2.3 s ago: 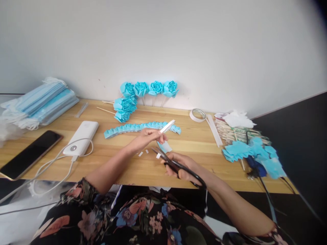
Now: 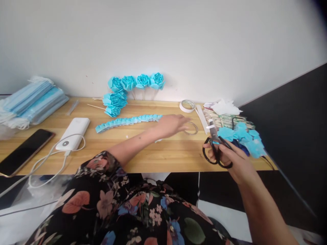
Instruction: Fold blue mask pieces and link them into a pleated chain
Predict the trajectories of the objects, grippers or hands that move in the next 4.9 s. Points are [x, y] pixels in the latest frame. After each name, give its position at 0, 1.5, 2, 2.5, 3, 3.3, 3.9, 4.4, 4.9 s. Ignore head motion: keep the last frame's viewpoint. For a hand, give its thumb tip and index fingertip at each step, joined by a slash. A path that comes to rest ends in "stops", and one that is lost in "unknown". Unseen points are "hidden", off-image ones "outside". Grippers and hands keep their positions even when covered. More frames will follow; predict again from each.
black-handled scissors: [216, 146] [176, 136] stops
blue mask fabric square: [158, 141] [147, 117] [143, 116] [145, 118] [145, 117] [146, 118] [147, 119] [148, 121] [148, 124]
small white tape snippet: [211, 127] hidden hidden hidden hidden [169, 131] stops
left hand: [186, 128]/[187, 124] [141, 116]/[142, 115] [138, 115]/[140, 119] [141, 117]/[141, 122] [142, 118]/[143, 123] [144, 120]/[145, 123] [144, 122]/[140, 127] [141, 117]/[140, 121] [143, 119]/[142, 126]
right hand: [215, 144]/[208, 142] [145, 118]/[146, 105] [150, 121]/[142, 114] [146, 122]/[142, 122] [147, 121]/[147, 120] [148, 119]/[148, 113] [145, 121]/[146, 111] stops

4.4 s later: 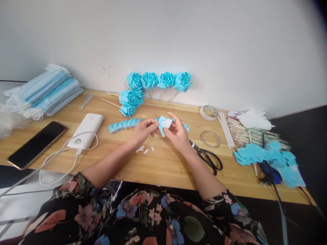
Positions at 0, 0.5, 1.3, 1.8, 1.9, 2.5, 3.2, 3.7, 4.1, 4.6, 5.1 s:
blue mask fabric square: [164, 125] [164, 128] [162, 132] [161, 131] [161, 131] [162, 129] [164, 128] [164, 128] [165, 126] [166, 126] [160, 123]
right hand: [164, 129]/[167, 113] [164, 128]/[165, 115] [167, 129]/[164, 129] [166, 124]/[165, 130] [165, 126]/[166, 133] [160, 131]/[162, 133] [164, 127]/[168, 134] [163, 127]/[163, 127] [166, 124]/[168, 128] [166, 125]/[168, 130] [168, 127]/[163, 121]

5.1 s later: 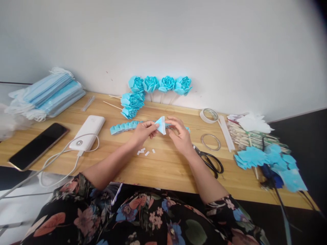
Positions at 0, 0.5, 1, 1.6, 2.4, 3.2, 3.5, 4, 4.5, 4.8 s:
left hand: [161, 124]/[157, 130] [162, 125]/[157, 132] [163, 127]/[158, 132] [163, 129]/[158, 133] [166, 132]/[160, 136] [166, 129]/[160, 133] [161, 125]/[158, 129] [163, 127]/[159, 131] stops
right hand: [168, 129]/[164, 123] [164, 130]/[162, 131] [165, 130]/[167, 122] [165, 130]/[164, 122] [167, 130]/[160, 129] [169, 129]/[161, 124] [168, 131]/[164, 125] [164, 131]/[163, 132] [164, 132]/[165, 122] [163, 132]/[163, 122]

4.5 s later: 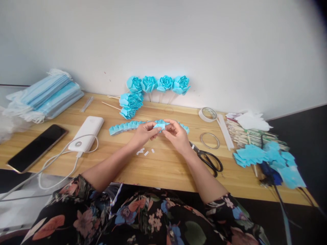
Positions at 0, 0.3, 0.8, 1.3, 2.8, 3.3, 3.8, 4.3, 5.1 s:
blue mask fabric square: [160, 126] [160, 127] [160, 128] [161, 130] [159, 129] [159, 128] [161, 132] stops
small white tape snippet: [193, 146] [193, 146] [193, 146] [193, 146] [193, 146] [193, 146] [199, 146] [165, 129] hidden
right hand: [163, 131]/[163, 121] [162, 132]/[162, 122] [163, 129]/[161, 126] [164, 129]/[165, 131] [200, 131]/[197, 129] [195, 149]/[193, 149] [199, 146]/[198, 146] [171, 132]/[166, 130] [168, 133]/[162, 131]

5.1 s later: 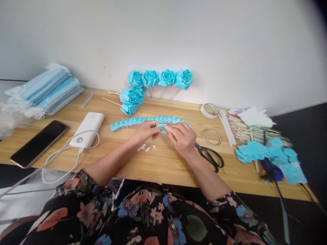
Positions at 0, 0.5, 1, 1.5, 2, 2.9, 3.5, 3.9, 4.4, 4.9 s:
blue mask fabric square: [162, 128] [162, 128] [162, 128] [162, 127] [164, 129] [166, 128] [162, 126] [164, 130] [167, 132] [167, 134]
small white tape snippet: hidden hidden hidden hidden hidden hidden hidden hidden [192, 138] [183, 130]
left hand: [165, 128]/[159, 132] [165, 128]/[159, 132] [165, 127]/[159, 132] [163, 126]/[161, 129] [163, 126]/[160, 133] [166, 130]/[160, 133] [165, 128]/[160, 131] [169, 132]/[163, 131] [170, 133]/[162, 137] [171, 135]/[166, 139]
right hand: [170, 129]/[164, 128] [169, 129]/[163, 127] [168, 130]/[163, 128] [169, 129]/[163, 127] [168, 130]/[168, 119] [170, 129]/[169, 120] [197, 126]/[194, 119] [195, 141]/[192, 140] [194, 139]/[193, 139] [187, 132]/[183, 134]

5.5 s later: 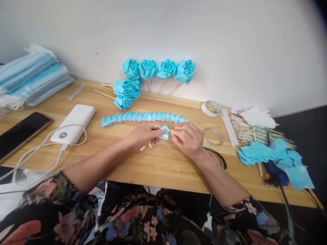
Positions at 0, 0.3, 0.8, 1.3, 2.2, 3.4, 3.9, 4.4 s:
left hand: [167, 132]/[162, 139] [166, 131]/[162, 138] [163, 129]/[163, 137] [164, 128]/[161, 136] [165, 132]/[160, 137] [166, 134]/[164, 136] [165, 126]/[163, 131] [167, 132]/[162, 133]
right hand: [173, 132]/[169, 135] [172, 131]/[168, 135] [172, 131]/[165, 131] [173, 129]/[167, 121] [170, 130]/[168, 121] [172, 127]/[170, 120] [171, 129]/[170, 119] [168, 135]/[165, 122]

